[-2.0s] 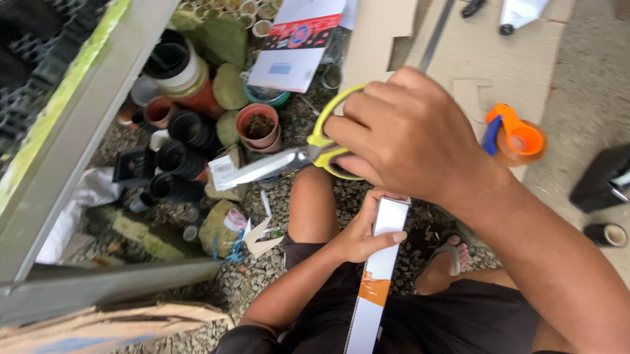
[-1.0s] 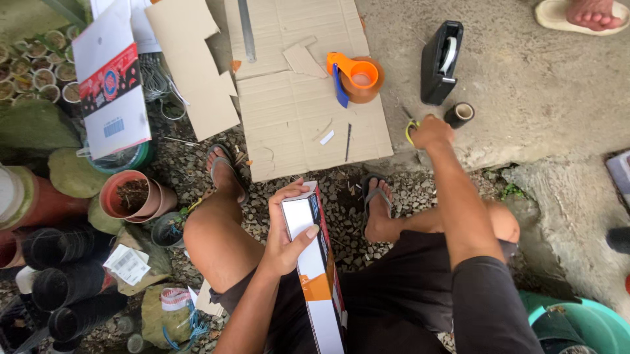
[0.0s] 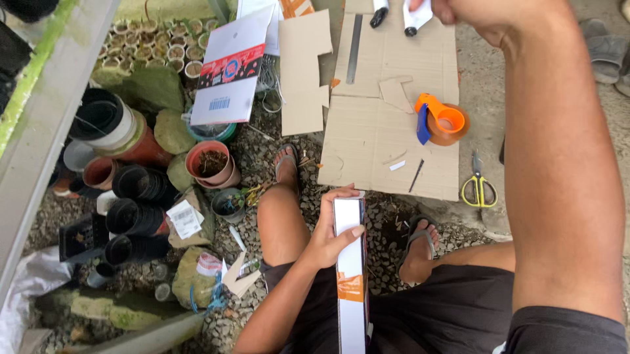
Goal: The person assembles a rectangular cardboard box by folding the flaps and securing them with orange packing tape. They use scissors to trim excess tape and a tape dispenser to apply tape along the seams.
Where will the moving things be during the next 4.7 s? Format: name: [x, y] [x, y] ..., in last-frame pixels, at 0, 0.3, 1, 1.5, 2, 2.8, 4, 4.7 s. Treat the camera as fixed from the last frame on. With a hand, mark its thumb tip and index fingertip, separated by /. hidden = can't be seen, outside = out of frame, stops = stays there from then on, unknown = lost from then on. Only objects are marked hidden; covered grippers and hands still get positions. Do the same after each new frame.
red and white cardboard box: [351, 276] [350, 281] [363, 276] [372, 244] [374, 236] [371, 247] [359, 281] [371, 250]
left hand: [363, 228]/[352, 192] [365, 231]/[354, 194] [383, 229]/[375, 191] [386, 229]/[379, 195] [387, 231]/[382, 196] [385, 232]/[380, 197] [371, 231]/[363, 193] [352, 179]/[344, 154]
right hand: [423, 3]/[408, 10] [423, 40]/[419, 10] [341, 125]/[350, 115] [258, 302]/[261, 285] [260, 300]/[257, 281] [271, 299]/[266, 287] [380, 192]/[358, 172] [382, 173]/[379, 163]

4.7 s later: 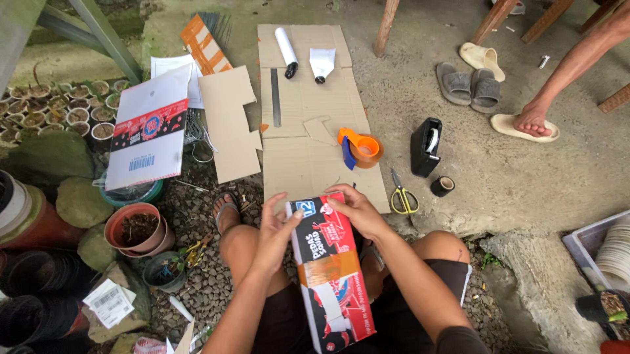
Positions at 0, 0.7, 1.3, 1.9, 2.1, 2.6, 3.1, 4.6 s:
red and white cardboard box: [332, 270] [337, 255] [312, 212] [305, 215] [304, 218] [277, 206] [237, 183] [255, 126]
left hand: [302, 208]/[290, 188] [321, 185]/[317, 174] [261, 160]/[258, 154] [242, 170]/[243, 166] [242, 173]/[241, 168] [207, 166]/[207, 162] [150, 159]/[140, 152] [236, 116]/[207, 113]
right hand: [326, 198]/[322, 190] [335, 188]/[336, 177] [356, 187]/[362, 182] [343, 179]/[347, 178] [345, 177]/[348, 177] [372, 163]/[376, 164] [372, 166]/[374, 167] [289, 288]/[302, 305]

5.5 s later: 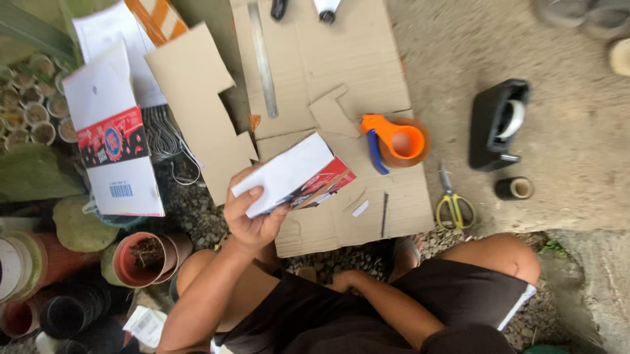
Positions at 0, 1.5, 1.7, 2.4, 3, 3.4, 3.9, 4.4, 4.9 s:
red and white cardboard box: [293, 179] [314, 196] [317, 198] [312, 192] [320, 193] [323, 197] [337, 195] [336, 199] [333, 201]
left hand: [290, 205]/[256, 188] [312, 209]/[295, 195] [314, 212]/[298, 198] [309, 199]/[293, 184] [320, 211]/[301, 201] [327, 217]/[305, 211] [352, 237]/[321, 212] [346, 246]/[330, 214] [349, 248]/[329, 218]
right hand: [310, 294]/[330, 294] [413, 138]/[448, 92] [462, 109]/[510, 69] [449, 205]/[457, 186] [453, 174]/[461, 165] [345, 176]/[344, 149] [345, 162]/[334, 149] [333, 169]/[321, 161] [326, 173]/[312, 165]

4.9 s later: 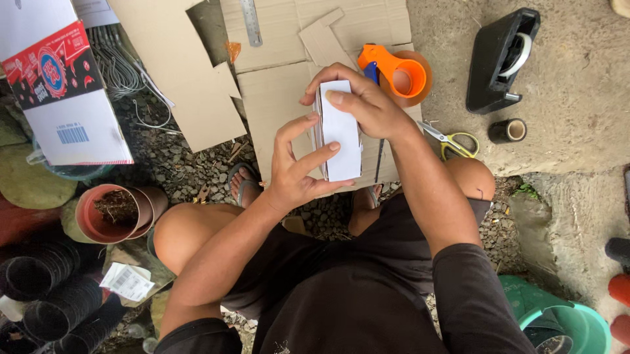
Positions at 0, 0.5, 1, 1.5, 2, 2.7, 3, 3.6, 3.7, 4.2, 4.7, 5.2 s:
left hand: [352, 183]/[336, 147] [354, 180]/[336, 144] [355, 180]/[333, 137] [351, 177]/[326, 132] [352, 180]/[332, 137] [350, 175]/[326, 133] [347, 175]/[329, 135] [349, 175]/[327, 133] [348, 174]/[330, 135] [346, 172]/[329, 137] [347, 180]/[319, 136] [315, 199]/[277, 127]
right hand: [332, 97]/[314, 88] [354, 152]/[361, 101] [348, 158]/[353, 114] [344, 155]/[348, 113] [343, 157]/[346, 117] [343, 163]/[347, 115] [335, 177]/[352, 113] [339, 162]/[354, 112] [337, 162]/[354, 112] [335, 169]/[353, 112] [335, 180]/[356, 111] [377, 72]/[404, 55]

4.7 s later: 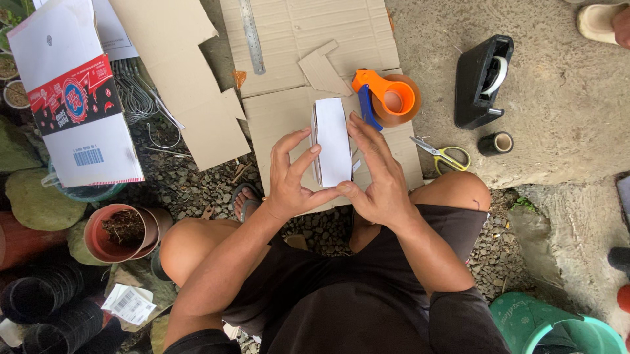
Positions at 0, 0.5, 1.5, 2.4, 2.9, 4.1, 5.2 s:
orange and blue tape dispenser: [386, 97] [385, 101] [448, 135] [432, 272] [445, 207] [400, 152] [397, 149]
left hand: [346, 189]/[319, 146] [317, 206]/[281, 139] [284, 238]/[281, 193] [369, 268]/[374, 264] [325, 195]/[319, 199] [308, 154]/[310, 165] [306, 160]/[303, 156]
right hand: [335, 184]/[351, 122] [370, 93]/[394, 77] [426, 171]/[454, 135] [444, 308]/[450, 246] [467, 239]/[467, 180] [434, 180]/[432, 141] [421, 176]/[412, 136]

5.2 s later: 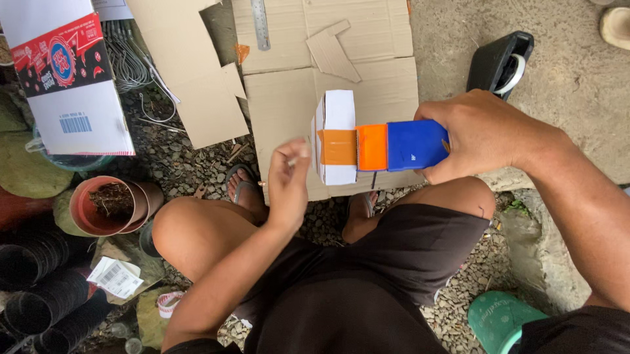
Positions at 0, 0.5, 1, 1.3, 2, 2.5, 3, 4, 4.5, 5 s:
red and white cardboard box: [338, 138] [338, 138] [339, 159] [340, 164] [339, 170] [338, 170] [345, 173] [343, 164] [341, 159] [333, 157]
orange and blue tape dispenser: [404, 146] [401, 151] [400, 158] [397, 165] [413, 174] [408, 172] [413, 174] [378, 164] [405, 171] [422, 165]
left hand: [306, 149]/[304, 144] [313, 150]/[301, 97] [352, 139]/[363, 131] [349, 146]/[353, 142] [338, 159]/[346, 151] [346, 159]/[342, 148] [351, 166]/[349, 151] [342, 168]/[346, 105] [350, 163]/[344, 160] [339, 166]/[339, 166]
right hand: [425, 176]/[420, 133] [423, 180]/[417, 137] [413, 190]/[407, 128] [406, 203]/[391, 139] [417, 211]/[406, 144] [417, 214]/[395, 143] [428, 215]/[404, 142] [397, 189]/[370, 143] [412, 210]/[402, 136] [425, 185]/[451, 162]

